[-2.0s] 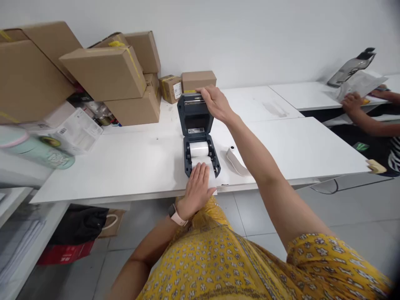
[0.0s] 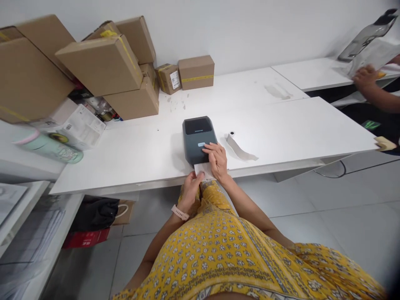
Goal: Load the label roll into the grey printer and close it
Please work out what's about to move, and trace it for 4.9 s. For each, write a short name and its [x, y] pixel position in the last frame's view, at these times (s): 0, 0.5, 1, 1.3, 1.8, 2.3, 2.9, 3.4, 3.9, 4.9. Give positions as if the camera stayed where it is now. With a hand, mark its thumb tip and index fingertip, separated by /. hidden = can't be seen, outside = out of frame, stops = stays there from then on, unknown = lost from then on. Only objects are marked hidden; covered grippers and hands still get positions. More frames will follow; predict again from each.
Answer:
grey label printer: [199, 140] [199, 141] [198, 140] [198, 140] [198, 139] [198, 141] [200, 141] [200, 140] [200, 139] [196, 123]
left hand: [205, 174]/[203, 175] [208, 172]/[206, 175] [207, 172]/[206, 175] [207, 172]/[207, 174] [206, 172]/[206, 171] [187, 167]/[190, 168] [184, 160]/[183, 151] [185, 161]/[183, 152] [181, 158]/[181, 147] [189, 144]/[184, 132]
right hand: [211, 154]/[201, 152] [211, 153]/[201, 152] [198, 147]/[199, 151] [199, 150]/[199, 149] [199, 153]/[199, 147] [208, 151]/[204, 143] [222, 154]/[220, 144] [223, 151]/[219, 144] [223, 150]/[219, 141] [203, 94]/[206, 80]

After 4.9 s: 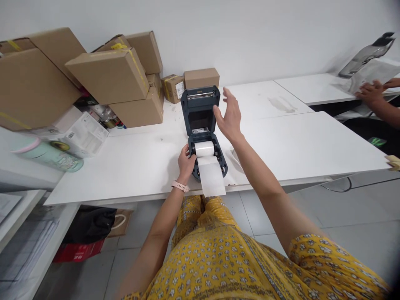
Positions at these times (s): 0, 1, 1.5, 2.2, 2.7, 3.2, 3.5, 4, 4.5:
large white label roll: [204, 149] [230, 128] [224, 137] stops
small white label roll: [238, 149] [238, 149] [238, 149] [236, 150] [202, 148] [202, 152] [202, 154] [204, 155] [205, 156]
right hand: [212, 108]/[215, 94] [229, 140]/[222, 118] [225, 146]/[223, 132] [236, 156]/[233, 149] [204, 152]/[199, 146] unknown

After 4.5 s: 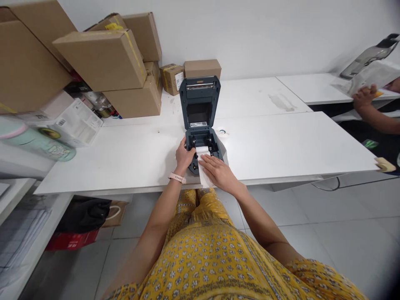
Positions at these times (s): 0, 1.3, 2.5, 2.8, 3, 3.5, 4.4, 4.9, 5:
grey label printer: [201, 128] [204, 144] [204, 146] [204, 147] [204, 147] [203, 148] [203, 136] [201, 131] [200, 129]
left hand: [193, 149]/[187, 136] [210, 181]/[214, 181] [198, 177]/[201, 184] unknown
right hand: [204, 169]/[197, 162] [219, 129]/[204, 124] [219, 165]/[208, 157] [218, 165]/[207, 159] [219, 164]/[207, 160] [207, 157]/[202, 155] [218, 114]/[224, 90] [204, 95]/[208, 68] [203, 92]/[206, 67]

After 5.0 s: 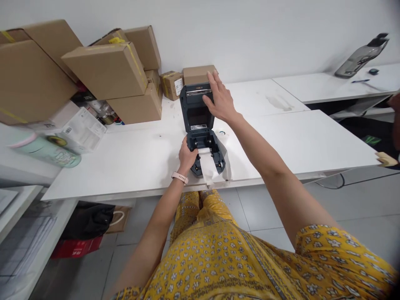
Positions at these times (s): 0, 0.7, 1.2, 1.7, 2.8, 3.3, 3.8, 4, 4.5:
large white label roll: [223, 136] [223, 136] [223, 136] [223, 136] [230, 128] [203, 144] stops
small white label roll: [204, 151] [204, 150] [213, 152] [243, 146] hidden hidden hidden [236, 151] [236, 151]
right hand: [203, 96]/[205, 73] [203, 145]/[193, 136] [205, 151]/[191, 137] [240, 150]/[241, 142] [226, 135]/[224, 134] [205, 152]/[198, 141] [199, 155]/[193, 146] [200, 173]/[196, 160] [200, 178]/[196, 165]

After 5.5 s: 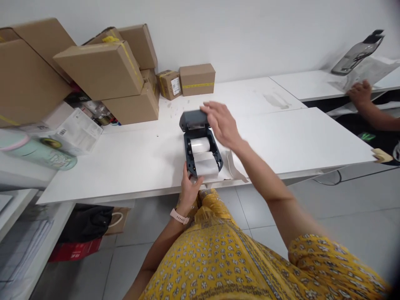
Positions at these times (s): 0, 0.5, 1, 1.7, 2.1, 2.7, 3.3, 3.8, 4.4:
left hand: [204, 176]/[186, 161] [186, 168]/[181, 156] [199, 164]/[195, 153] [211, 179]/[210, 186] [200, 179]/[200, 193] [196, 166]/[194, 155] [201, 169]/[184, 157] [201, 168]/[185, 158] [177, 134]/[179, 126]
right hand: [209, 117]/[198, 110] [213, 170]/[205, 160] [213, 171]/[204, 162] [220, 164]/[206, 161] [207, 160]/[203, 153] [201, 162]/[201, 157] [218, 163]/[221, 149] [217, 160]/[220, 150] [214, 109]/[214, 100]

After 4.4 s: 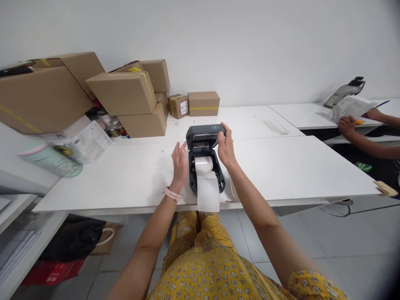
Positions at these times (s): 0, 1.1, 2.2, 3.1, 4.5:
grey label printer: [205, 159] [202, 151] stops
large white label roll: [204, 164] [206, 160] [223, 154] stops
small white label roll: [236, 171] [236, 171] [237, 171] [206, 164] [203, 169]
left hand: [184, 152]/[186, 145] [193, 162]/[186, 151] [194, 162]/[191, 152] stops
right hand: [220, 134]/[220, 124] [211, 170]/[197, 154] [236, 171]/[232, 165] [204, 168]/[203, 165] [205, 192]/[199, 183]

